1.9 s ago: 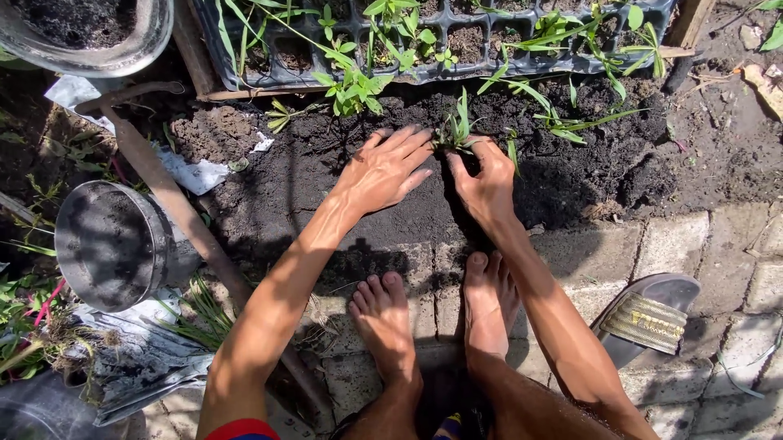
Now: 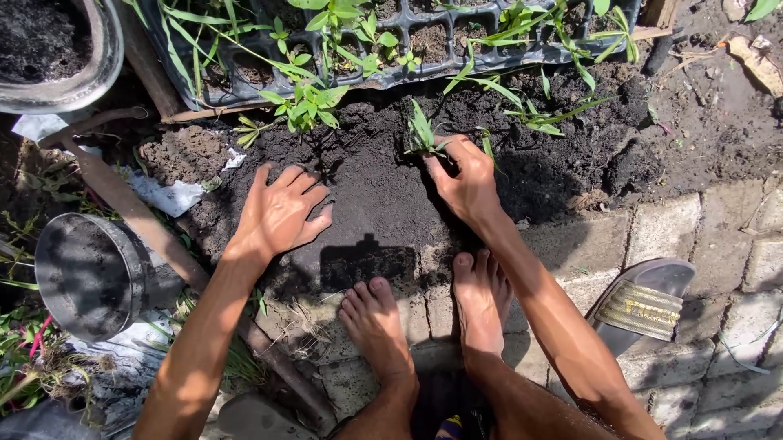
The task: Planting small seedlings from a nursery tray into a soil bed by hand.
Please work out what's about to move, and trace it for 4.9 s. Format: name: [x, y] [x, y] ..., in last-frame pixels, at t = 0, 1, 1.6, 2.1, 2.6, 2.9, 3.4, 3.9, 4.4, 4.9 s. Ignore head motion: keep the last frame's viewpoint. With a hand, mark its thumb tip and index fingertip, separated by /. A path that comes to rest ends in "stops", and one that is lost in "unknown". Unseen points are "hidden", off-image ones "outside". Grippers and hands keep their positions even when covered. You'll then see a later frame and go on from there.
seedling with a tuft of narrow green leaves: [423, 132] [463, 144] [440, 132] [434, 137] [412, 132] [420, 131] [426, 123] [276, 126] stops
small thin seedling with few leaves: [487, 144] [487, 144] [487, 144] [487, 144] [487, 144] [487, 144] [487, 144] [499, 144] [509, 143] [487, 154]
left hand: [334, 209]/[318, 211] [401, 175]/[436, 145] [346, 202]/[351, 186] [298, 189]/[323, 195] [338, 209]/[339, 183] [328, 208]/[318, 200] [414, 156]/[419, 149] [341, 125]/[347, 132] [478, 156]/[492, 130] [456, 163]/[470, 141]
right hand: [428, 156]/[429, 146] [457, 163]/[462, 165] [438, 155]/[439, 147] [436, 157]/[437, 147] [422, 158]/[421, 146] [431, 155]/[429, 143] [435, 164]/[443, 149] [482, 133]/[497, 129] [497, 139]/[505, 131] [481, 149]/[480, 137]

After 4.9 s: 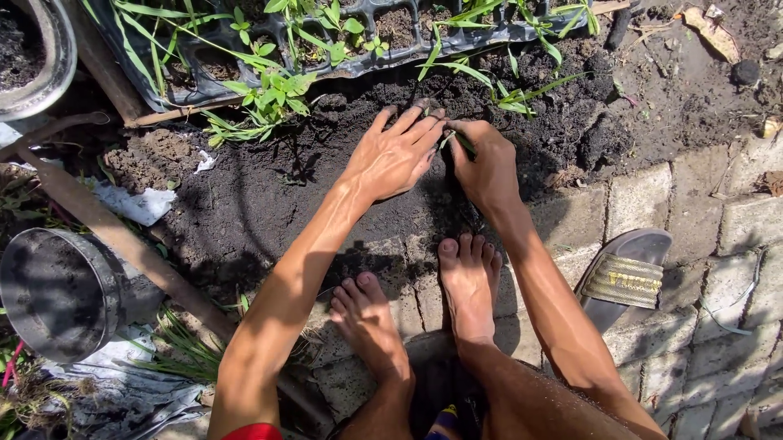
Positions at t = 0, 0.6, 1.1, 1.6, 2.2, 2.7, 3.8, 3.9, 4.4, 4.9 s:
small thin seedling with few leaves: [460, 139] [421, 149] [452, 129] [421, 101] [428, 100] [451, 106] [358, 110] stops
seedling with long grass-like leaves: [516, 99] [516, 99] [516, 99] [516, 99] [516, 99] [516, 99] [516, 99] [521, 89] [534, 91] [541, 98]
left hand: [430, 150]/[442, 128] [425, 132]/[453, 115] [380, 179]/[404, 155] [427, 170]/[419, 150] [460, 184]/[455, 156] [413, 162]/[409, 149] [482, 158]/[489, 123] [488, 154]/[488, 121] [492, 154]/[489, 125] [497, 151]/[505, 120]
right hand: [454, 136]/[452, 124] [436, 156]/[438, 149] [450, 126]/[448, 123] [440, 120]/[443, 111] [427, 114]/[432, 103] [439, 114]/[438, 106] [489, 105]/[506, 113] [496, 96]/[506, 107] [505, 96]/[508, 108] [510, 105]/[521, 121]

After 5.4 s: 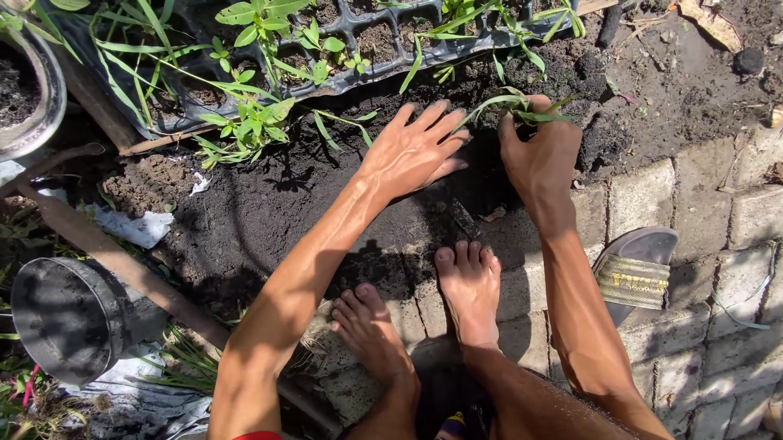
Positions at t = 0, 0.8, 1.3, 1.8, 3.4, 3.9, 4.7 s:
seedling with long grass-like leaves: [521, 110] [549, 112] [498, 108] [464, 129] [320, 166] [315, 164] [295, 178]
left hand: [464, 166]/[459, 139] [411, 157]/[414, 145] [285, 193]/[298, 179] [336, 204]/[337, 180] [302, 206]/[293, 190] [323, 205]/[303, 182] [318, 211]/[298, 188]
right hand: [505, 121]/[513, 114] [515, 113]/[526, 112] [479, 128]/[483, 122] [441, 143]/[448, 137] [334, 179]/[325, 169] [332, 174]/[324, 174] [331, 186]/[312, 176]

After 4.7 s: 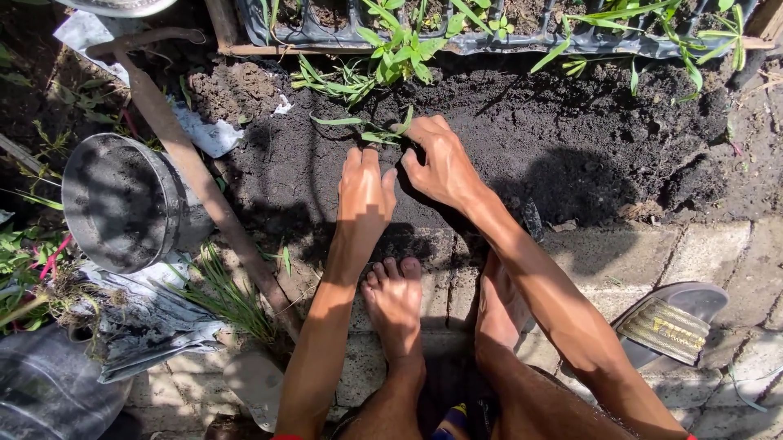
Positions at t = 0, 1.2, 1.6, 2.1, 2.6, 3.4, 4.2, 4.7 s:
seedling with a tuft of narrow green leaves: [333, 83] [333, 83] [333, 83] [333, 83] [333, 83] [333, 83] [397, 121] [429, 129]
seedling with long grass-like leaves: [382, 132] [395, 146] [397, 144] [418, 141] [467, 140] [557, 128] [645, 125] [645, 125]
left hand: [390, 173]/[376, 144] [383, 147]/[381, 129] [386, 151]/[386, 132] [405, 153]/[393, 117] [485, 144]/[457, 104] [514, 144]/[514, 109] [341, 160]/[323, 147] [490, 144]/[484, 122]
right hand: [414, 151]/[397, 136] [410, 157]/[401, 124] [416, 155]/[411, 125] [420, 166]/[410, 118] [482, 134]/[477, 97] [523, 179]/[581, 114] [454, 134]/[438, 117] [527, 136]/[526, 119]

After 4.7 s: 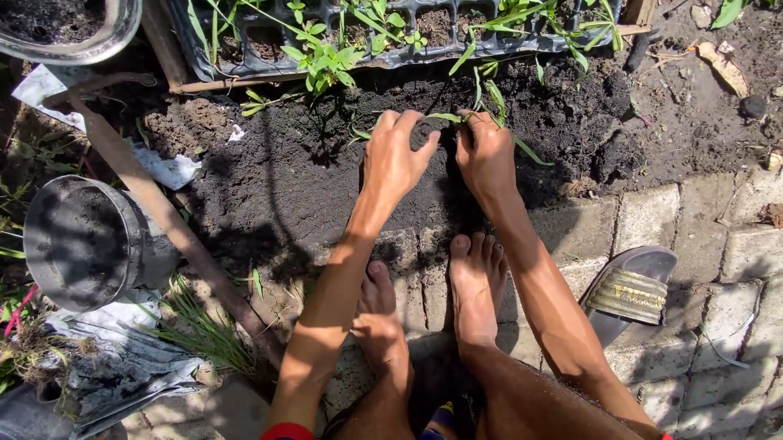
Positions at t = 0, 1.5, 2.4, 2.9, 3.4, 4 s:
seedling with a tuft of narrow green leaves: [360, 134] [360, 134] [360, 134] [397, 128] [449, 139] [456, 135]
small thin seedling with few leaves: [445, 117] [478, 124] [463, 112] stops
left hand: [428, 143]/[419, 124] [465, 133]/[468, 118] [320, 186]/[299, 169] [336, 172]/[316, 152] [427, 135]/[420, 102] [430, 155]/[428, 104]
right hand: [459, 132]/[455, 117] [472, 155]/[480, 136] [400, 145]/[405, 148] [410, 153]/[411, 140] [439, 149]/[437, 137] [447, 136]/[455, 119]

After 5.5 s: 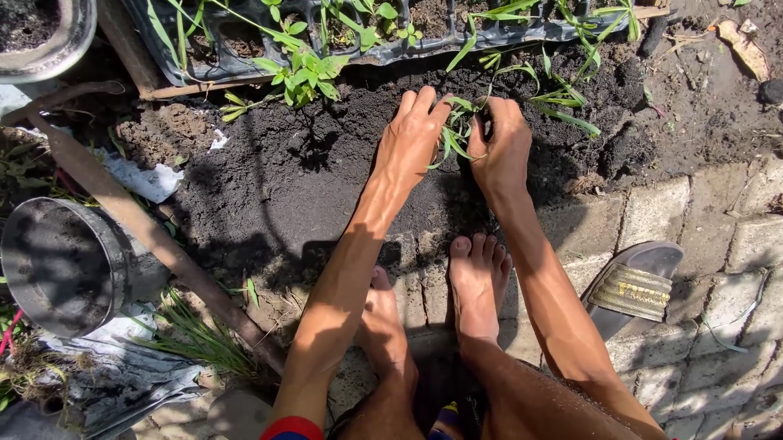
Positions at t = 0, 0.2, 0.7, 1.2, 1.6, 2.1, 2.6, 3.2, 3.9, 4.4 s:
seedling with a tuft of narrow green leaves: [454, 132] [438, 134] [422, 131] [406, 128] stops
small yellow-green rosette seedling: [235, 108] [235, 108] [235, 108] [234, 109] [343, 174] [369, 140] [367, 139] [350, 149] [356, 145] [356, 146]
left hand: [437, 119]/[448, 96] [428, 135]/[430, 103] [293, 184]/[275, 160] [237, 178]/[188, 171] [304, 181]/[286, 158] [349, 178]/[293, 143] [410, 225]/[342, 140] [354, 175]/[346, 144] [300, 155]/[268, 128] [328, 172]/[304, 149]
right hand: [479, 117]/[477, 101] [479, 119]/[488, 102] [345, 145]/[345, 134] [266, 113]/[268, 89] [360, 176]/[346, 162] [372, 151]/[366, 142] [369, 149]/[362, 127] [366, 157]/[353, 148] [368, 154]/[348, 131] [367, 165]/[348, 124]

